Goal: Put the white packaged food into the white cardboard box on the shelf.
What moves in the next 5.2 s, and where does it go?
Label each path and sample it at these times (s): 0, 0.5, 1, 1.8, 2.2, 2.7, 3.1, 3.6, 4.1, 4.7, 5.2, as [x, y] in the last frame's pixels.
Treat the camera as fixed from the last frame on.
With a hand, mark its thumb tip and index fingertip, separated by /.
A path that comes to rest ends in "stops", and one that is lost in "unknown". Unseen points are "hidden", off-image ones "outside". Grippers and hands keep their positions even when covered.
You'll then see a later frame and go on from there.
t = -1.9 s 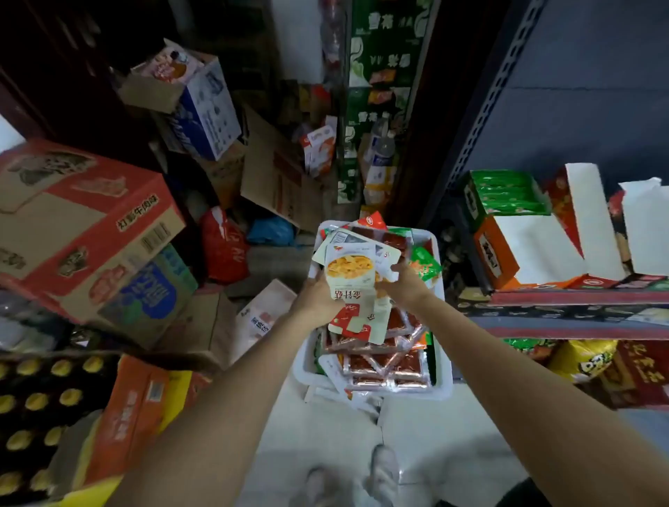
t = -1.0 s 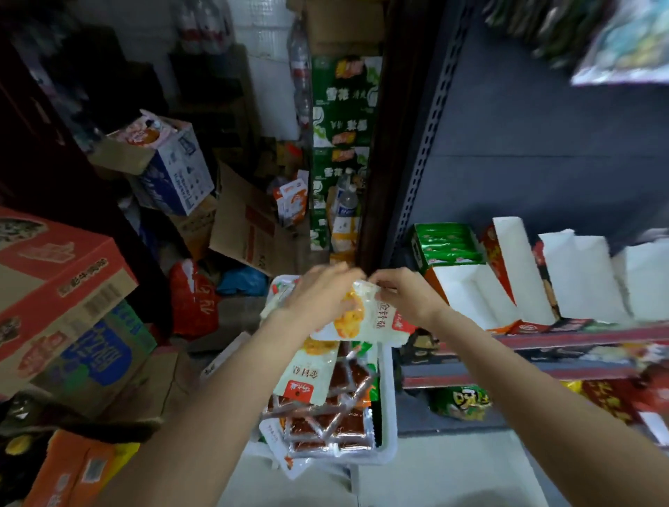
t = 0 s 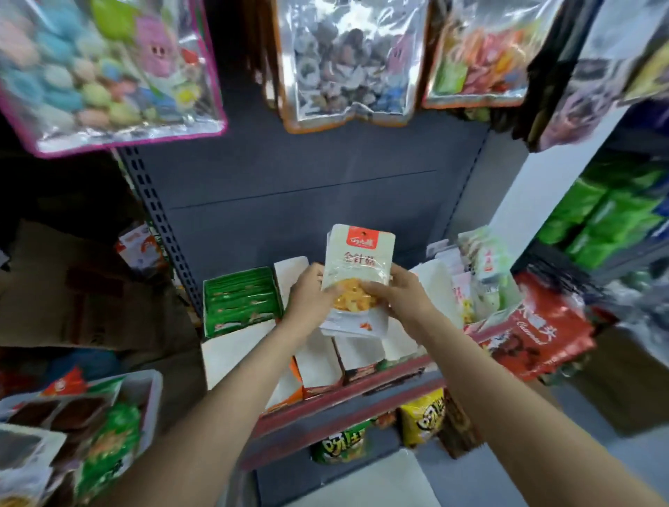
white enoki mushroom packets: [356, 278] [442, 265] [427, 274] [430, 287] [420, 289] stops
white enoki mushroom packet: [19, 491] [19, 491] [19, 491] [19, 491] [19, 491] [19, 491] [19, 491] outside outside outside outside
white enoki mushroom packet: [25, 445] [25, 445] [25, 445] [25, 445] [25, 445] [25, 445] [25, 445] [25, 445] [12, 446] outside outside
left hand: [342, 285]/[335, 277] [417, 262]/[418, 259] [413, 266]/[411, 259] [417, 270]/[414, 263] [402, 265]/[401, 256] [169, 348]/[173, 343] outside outside outside outside outside
right hand: [361, 284]/[362, 271] [449, 270]/[449, 262] [435, 275]/[431, 266] [435, 262]/[427, 258] [419, 262]/[412, 256] [221, 338]/[208, 334] [41, 459]/[42, 437] [8, 499]/[34, 427] [11, 497]/[27, 483] outside outside

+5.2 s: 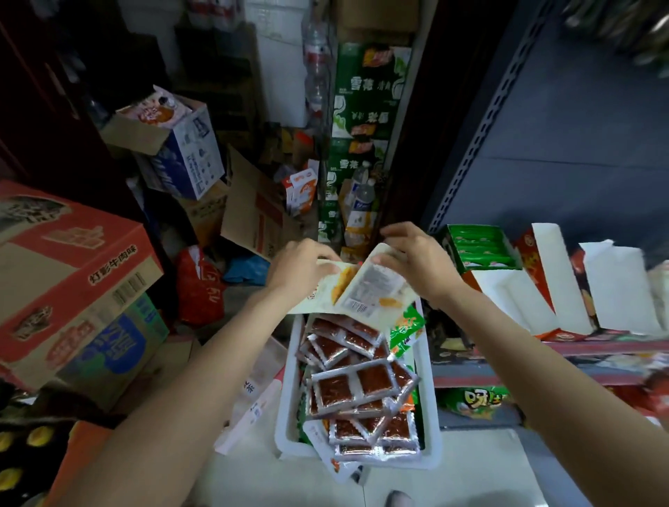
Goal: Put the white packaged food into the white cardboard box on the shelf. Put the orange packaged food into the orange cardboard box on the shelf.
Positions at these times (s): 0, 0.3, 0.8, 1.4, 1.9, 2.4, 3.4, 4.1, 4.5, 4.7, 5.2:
white enoki mushroom packet: [326, 289] [373, 259] [461, 213] [499, 225] [542, 209] outside outside outside outside outside hidden
white enoki mushroom packet: [377, 290] [417, 285] [467, 235] [492, 226] [568, 230] outside outside stops
left hand: [338, 264]/[340, 261] [389, 253]/[381, 248] [461, 210]/[455, 221] [484, 213]/[490, 209] [536, 209]/[547, 206] outside outside outside [584, 256]/[587, 249] [486, 273]/[486, 269] [355, 338]/[360, 310]
right hand: [373, 255]/[377, 252] [428, 231]/[441, 244] [504, 218]/[492, 219] [511, 221]/[512, 199] [592, 223]/[595, 224] outside outside outside [609, 250]/[593, 244] [529, 268]/[514, 265] [403, 313]/[395, 292]

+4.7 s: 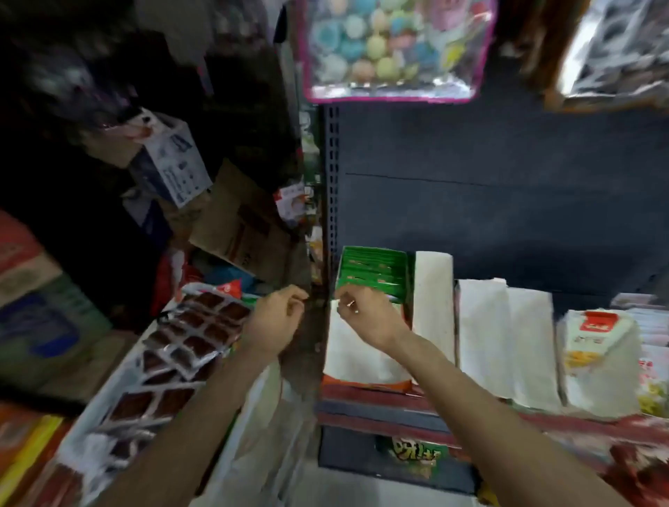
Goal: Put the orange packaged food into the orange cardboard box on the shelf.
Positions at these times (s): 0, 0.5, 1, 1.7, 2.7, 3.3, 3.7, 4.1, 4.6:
orange snack packet: hidden hidden hidden hidden [208, 281] [333, 275] [358, 303] [364, 311] [355, 311]
orange snack packet: hidden hidden hidden [190, 297] [266, 289] [359, 310] [368, 313] [366, 318] [357, 316]
left hand: [297, 304]/[306, 299] [157, 357]/[180, 328] [159, 345]/[174, 321] [153, 325]/[167, 314] [220, 286]/[211, 271] [334, 277]/[347, 282] [353, 302]/[346, 289] [345, 312]/[342, 308] [337, 303]/[332, 298]
right hand: [343, 303]/[334, 298] [206, 337]/[216, 314] [204, 331]/[219, 301] [212, 301]/[215, 294] [277, 289]/[274, 270] [366, 295]/[362, 286] [365, 306]/[373, 299] [398, 310]/[385, 300] [380, 309]/[371, 305]

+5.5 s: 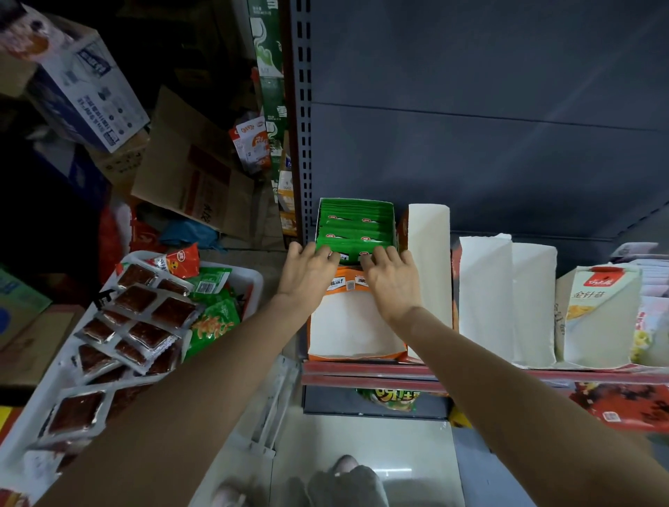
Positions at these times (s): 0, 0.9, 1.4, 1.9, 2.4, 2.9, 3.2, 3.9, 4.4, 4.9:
orange snack packet: hidden hidden hidden [172, 321] [172, 291] [252, 305] [304, 308] [347, 281] [346, 303] [345, 300]
orange snack packet: hidden hidden hidden hidden [122, 288] [192, 312] [294, 290] [337, 248] [338, 289] [339, 287]
left hand: [318, 272]/[329, 254] [155, 307]/[170, 293] [104, 356]/[112, 316] [122, 339]/[144, 321] [100, 279]/[112, 286] [221, 253]/[235, 288] [299, 291]/[294, 291] [319, 301]/[312, 287] [304, 304]/[306, 283] [304, 304]/[306, 282]
right hand: [384, 297]/[374, 284] [208, 307]/[205, 287] [166, 327]/[172, 305] [181, 330]/[187, 301] [193, 285]/[182, 276] [250, 279]/[252, 259] [309, 289]/[304, 235] [364, 272]/[365, 266] [378, 313]/[370, 297] [376, 282]/[360, 266]

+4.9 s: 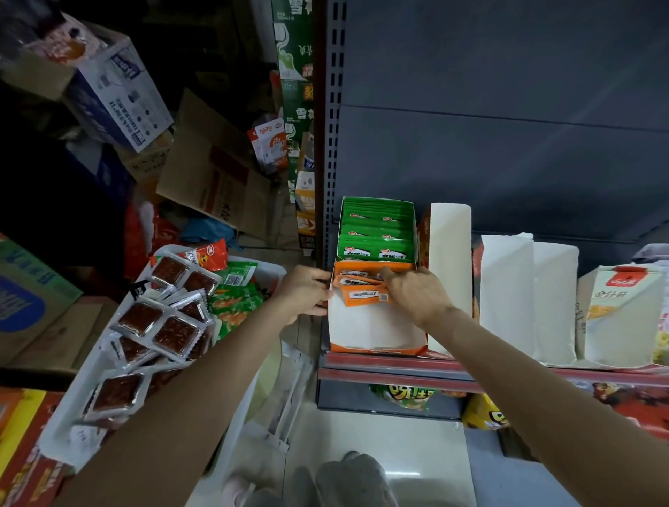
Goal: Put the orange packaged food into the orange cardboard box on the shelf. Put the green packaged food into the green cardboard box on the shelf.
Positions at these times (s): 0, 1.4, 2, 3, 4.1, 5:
orange snack packet: [362, 282] [376, 277] stops
green and white konjac packets: [235, 303] [235, 303] [220, 318] [238, 264] [624, 254] [607, 232]
left hand: [329, 297]/[330, 277] [184, 321]/[189, 282] [182, 359]/[190, 293] [239, 253]/[248, 244] [586, 225]/[581, 229] [555, 210]/[561, 218]
right hand: [399, 278]/[382, 262] [222, 309]/[245, 274] [243, 302]/[248, 293] [272, 290]/[289, 266] [606, 261]/[607, 245] [576, 253]/[562, 239]

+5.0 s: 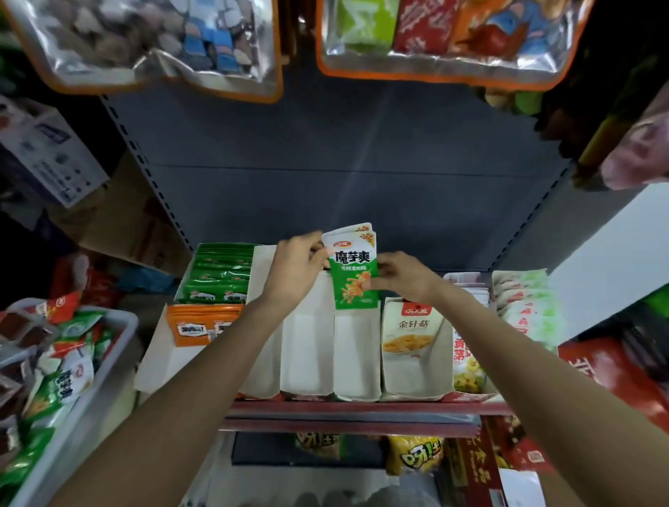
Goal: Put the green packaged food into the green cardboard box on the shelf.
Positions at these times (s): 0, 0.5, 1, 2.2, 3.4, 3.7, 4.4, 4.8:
green and white konjac packets: [353, 268] [364, 269] [359, 301] [335, 298] stops
green and white konjac packet: [61, 384] [61, 384] [61, 384] [61, 384] [15, 336] outside [26, 311] [189, 293]
green and white konjac packet: [79, 325] [79, 325] [79, 325] [79, 325] [74, 328] [67, 340] [28, 301] [186, 296]
left hand: [326, 249]/[324, 257] [342, 251]/[334, 261] [349, 271]/[354, 255] outside outside outside outside/[22, 280] [173, 280]/[174, 268]
right hand: [361, 287]/[355, 274] [368, 287]/[364, 271] [377, 279]/[374, 280] [41, 352]/[48, 338] [57, 336]/[71, 319] [70, 345]/[75, 337] [21, 321]/[36, 319] [179, 318]/[187, 303]

